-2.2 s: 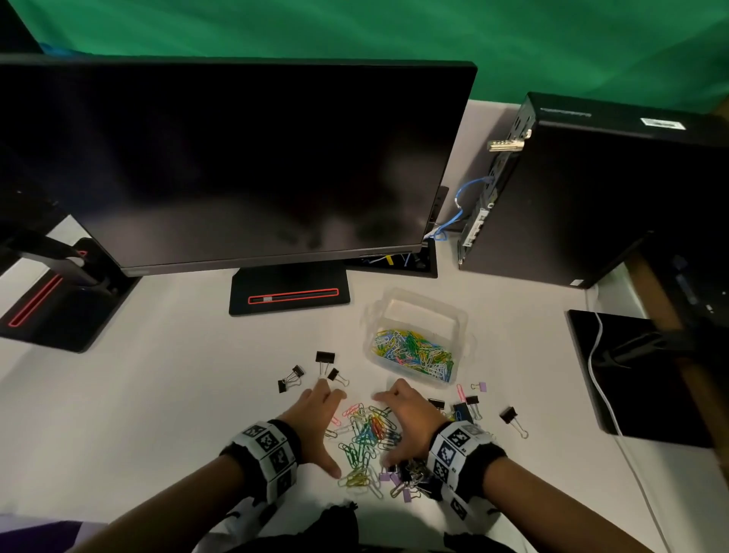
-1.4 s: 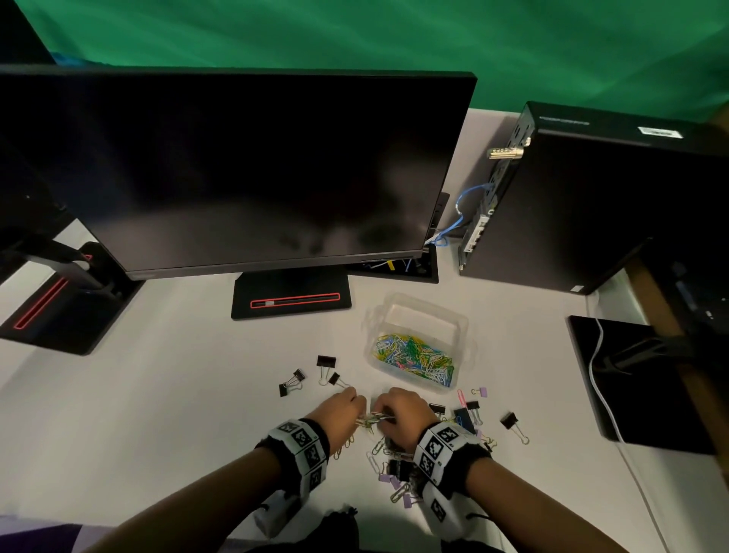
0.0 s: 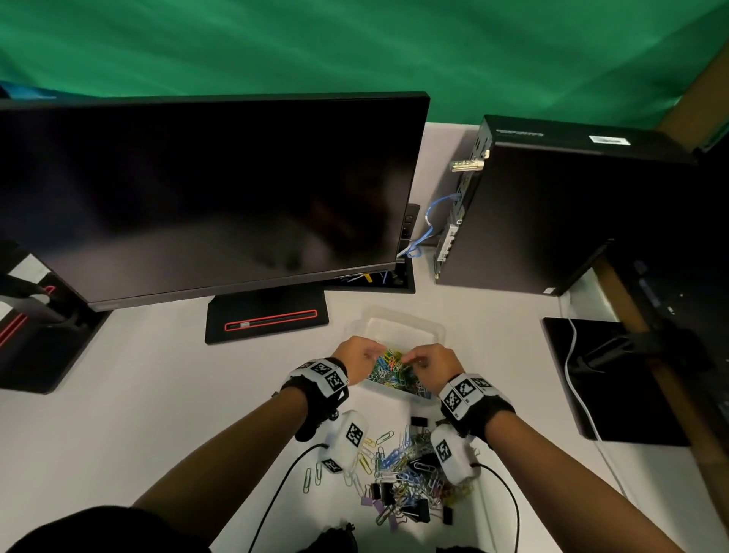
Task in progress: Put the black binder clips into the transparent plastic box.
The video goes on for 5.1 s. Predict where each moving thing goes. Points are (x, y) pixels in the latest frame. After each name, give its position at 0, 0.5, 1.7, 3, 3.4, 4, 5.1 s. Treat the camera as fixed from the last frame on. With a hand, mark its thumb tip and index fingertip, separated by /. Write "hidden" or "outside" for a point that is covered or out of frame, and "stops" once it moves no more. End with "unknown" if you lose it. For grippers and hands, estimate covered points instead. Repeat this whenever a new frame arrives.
bunch of mostly blue paper clips: hidden (377, 456) (380, 453) (413, 357) (405, 370) (405, 370) hidden
small black binder clip: (419, 422) (419, 422) (419, 422) (419, 422) (419, 422) (419, 422) (400, 419)
black binder clip: (443, 431) (443, 431) (443, 431) (443, 431) (443, 431) (433, 432) (476, 412)
left hand: (368, 356)/(380, 349) (341, 393)/(352, 390) (353, 479)/(374, 421) (367, 409)/(365, 413) (377, 351)/(378, 353) (374, 377)/(391, 365) (395, 417)/(402, 409)
right hand: (421, 364)/(403, 363) (394, 391)/(391, 384) (407, 477)/(385, 425) (405, 363)/(402, 356) (423, 380)/(410, 381) (433, 435)/(422, 428) (496, 392)/(487, 386)

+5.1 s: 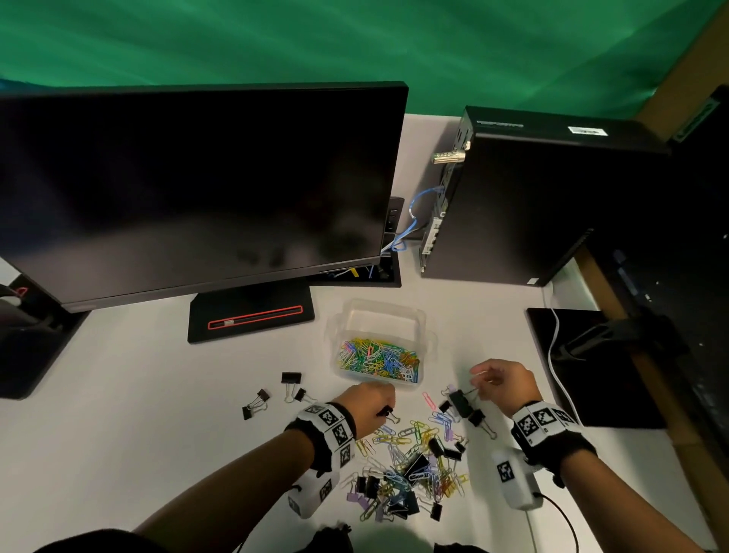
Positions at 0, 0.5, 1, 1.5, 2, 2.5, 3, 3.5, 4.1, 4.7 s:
bunch of coloured paper clips: hidden (383, 436) (383, 436) (379, 434) (375, 436) (375, 431) (374, 431) (382, 410) (380, 368) hidden
small black binder clip: (386, 412) (317, 392) (310, 398) (303, 404) stops
left hand: (382, 410)/(389, 401) (315, 388)/(316, 383) (329, 425)/(336, 396) (348, 446)/(359, 408) (355, 474)/(371, 404) (370, 464)/(373, 399) (367, 437)/(370, 415) (356, 421)/(358, 415) (362, 383)/(361, 377) (349, 355)/(368, 348)
right hand: (481, 382)/(472, 377) (460, 397)/(446, 396) (429, 417)/(412, 408) (417, 441)/(405, 414) (384, 463)/(382, 414) (377, 455)/(376, 406) (378, 442)/(376, 426) (396, 402)/(393, 394) (410, 358)/(397, 359) (406, 425)/(387, 410)

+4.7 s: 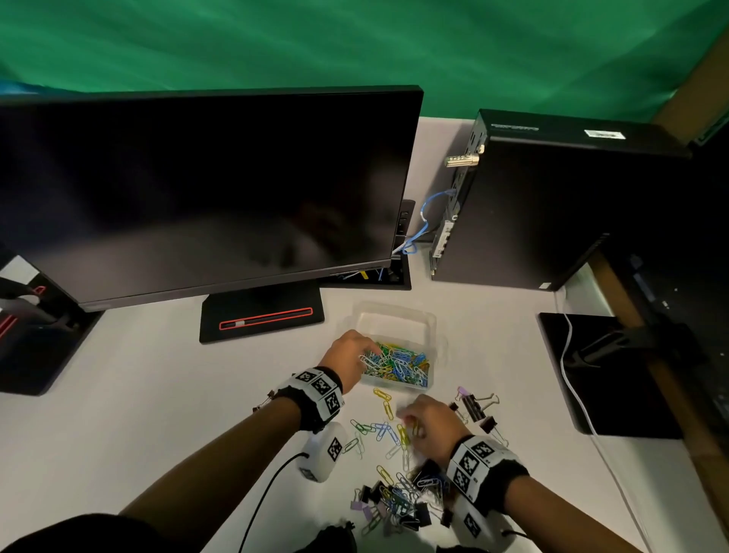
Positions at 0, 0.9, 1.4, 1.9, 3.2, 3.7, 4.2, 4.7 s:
small bunch of coloured paper clips: (387, 429) (385, 440) (383, 438) (389, 433) (377, 363) hidden hidden hidden
left hand: (358, 359)/(377, 352) (360, 463)/(375, 420) (376, 444)/(379, 422) (366, 432)/(369, 416) (377, 364)/(377, 360) (376, 376)/(385, 363) (361, 433)/(377, 413) (386, 471)/(388, 430)
right hand: (416, 430)/(396, 414) (412, 451)/(396, 415) (389, 446)/(386, 429) (401, 434)/(397, 428) (401, 450)/(389, 398) (405, 435)/(397, 424) (413, 438)/(402, 426) (402, 445)/(399, 434)

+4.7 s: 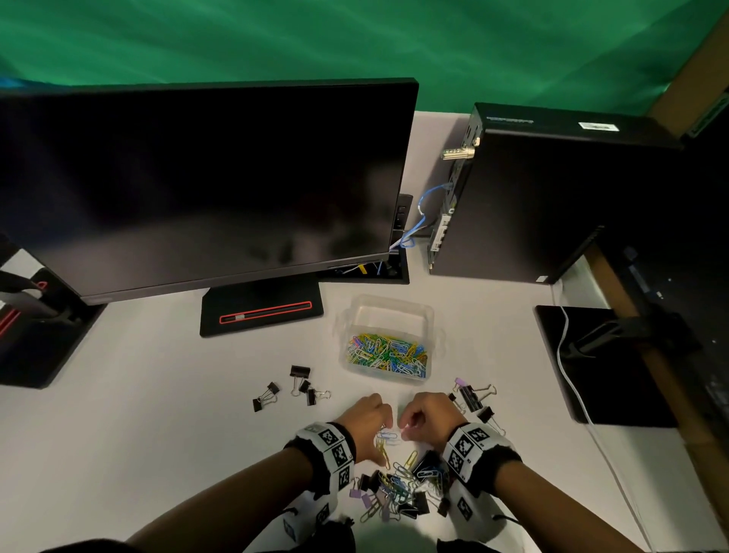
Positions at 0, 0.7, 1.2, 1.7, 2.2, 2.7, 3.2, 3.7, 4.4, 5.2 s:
pink paper clip: (407, 431) hidden hidden (392, 428) (396, 393) hidden hidden hidden hidden hidden
large black binder clip: hidden hidden hidden hidden hidden (424, 463) (424, 463) (428, 461) (409, 428) (404, 422)
left hand: (385, 460)/(387, 420) (373, 437)/(372, 430) (363, 429)/(379, 409) (369, 395)/(376, 393) (371, 341)/(380, 337) (352, 370)/(379, 352) (364, 377)/(378, 353) (385, 489)/(387, 448) (370, 438)/(366, 428) (378, 402)/(382, 405)
right hand: (400, 435)/(398, 424) (407, 430)/(404, 431) (397, 437)/(380, 423) (394, 430)/(392, 426) (399, 396)/(395, 396) (400, 364)/(387, 360) (415, 385)/(402, 386) (426, 471)/(412, 446) (431, 418)/(415, 415) (428, 421)/(422, 412)

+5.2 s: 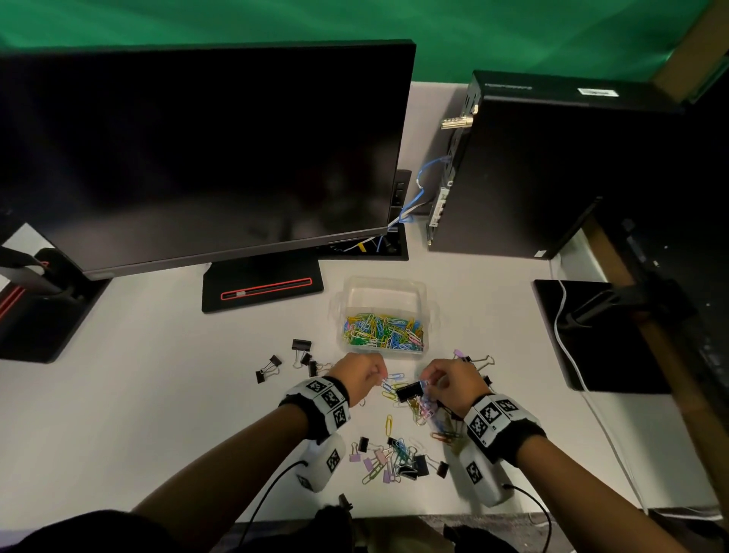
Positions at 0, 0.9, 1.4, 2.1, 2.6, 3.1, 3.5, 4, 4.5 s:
large black binder clip: (409, 391) (409, 391) (409, 391) (409, 391) (409, 391) (409, 391) (409, 391) (398, 376) (396, 383)
left hand: (379, 371)/(383, 375) (392, 389)/(391, 381) (376, 389)/(384, 377) (381, 386)/(380, 389) (372, 379)/(373, 384) (378, 321)/(383, 325) (369, 315)/(382, 311) (384, 388)/(387, 373) (397, 394)/(390, 380)
right hand: (428, 389)/(422, 381) (428, 398)/(421, 387) (436, 400)/(423, 387) (401, 411)/(413, 407) (418, 389)/(417, 388) (408, 326)/(400, 321) (415, 358)/(401, 355) (392, 394)/(390, 379) (404, 364)/(401, 365)

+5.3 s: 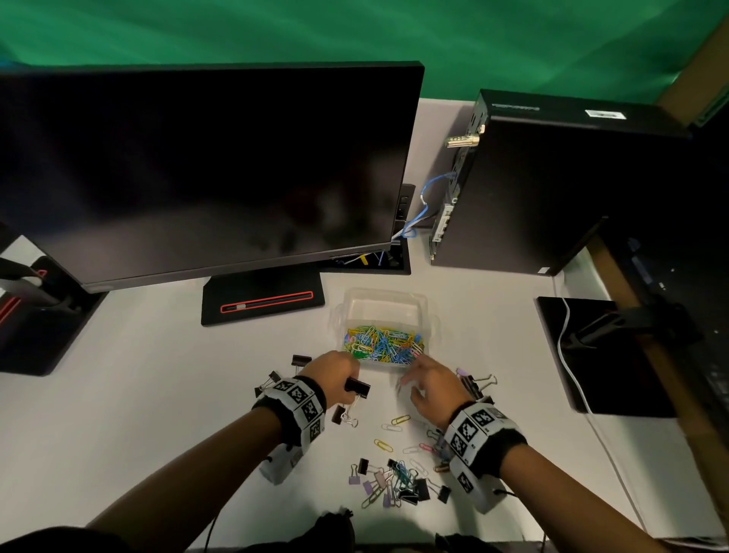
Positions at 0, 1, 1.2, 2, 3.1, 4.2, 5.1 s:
small black binder clip: hidden hidden hidden hidden hidden (431, 453) (482, 425)
left hand: (353, 389)/(353, 378) (394, 434)/(396, 416) (392, 429)/(391, 417) (371, 413)/(376, 404) (373, 354)/(370, 359) (396, 441)/(393, 435) (397, 464)/(396, 461)
right hand: (417, 388)/(399, 383) (416, 443)/(407, 423) (418, 433)/(410, 427) (427, 424)/(426, 418) (432, 397)/(424, 387) (431, 465)/(433, 460) (483, 428)/(483, 411)

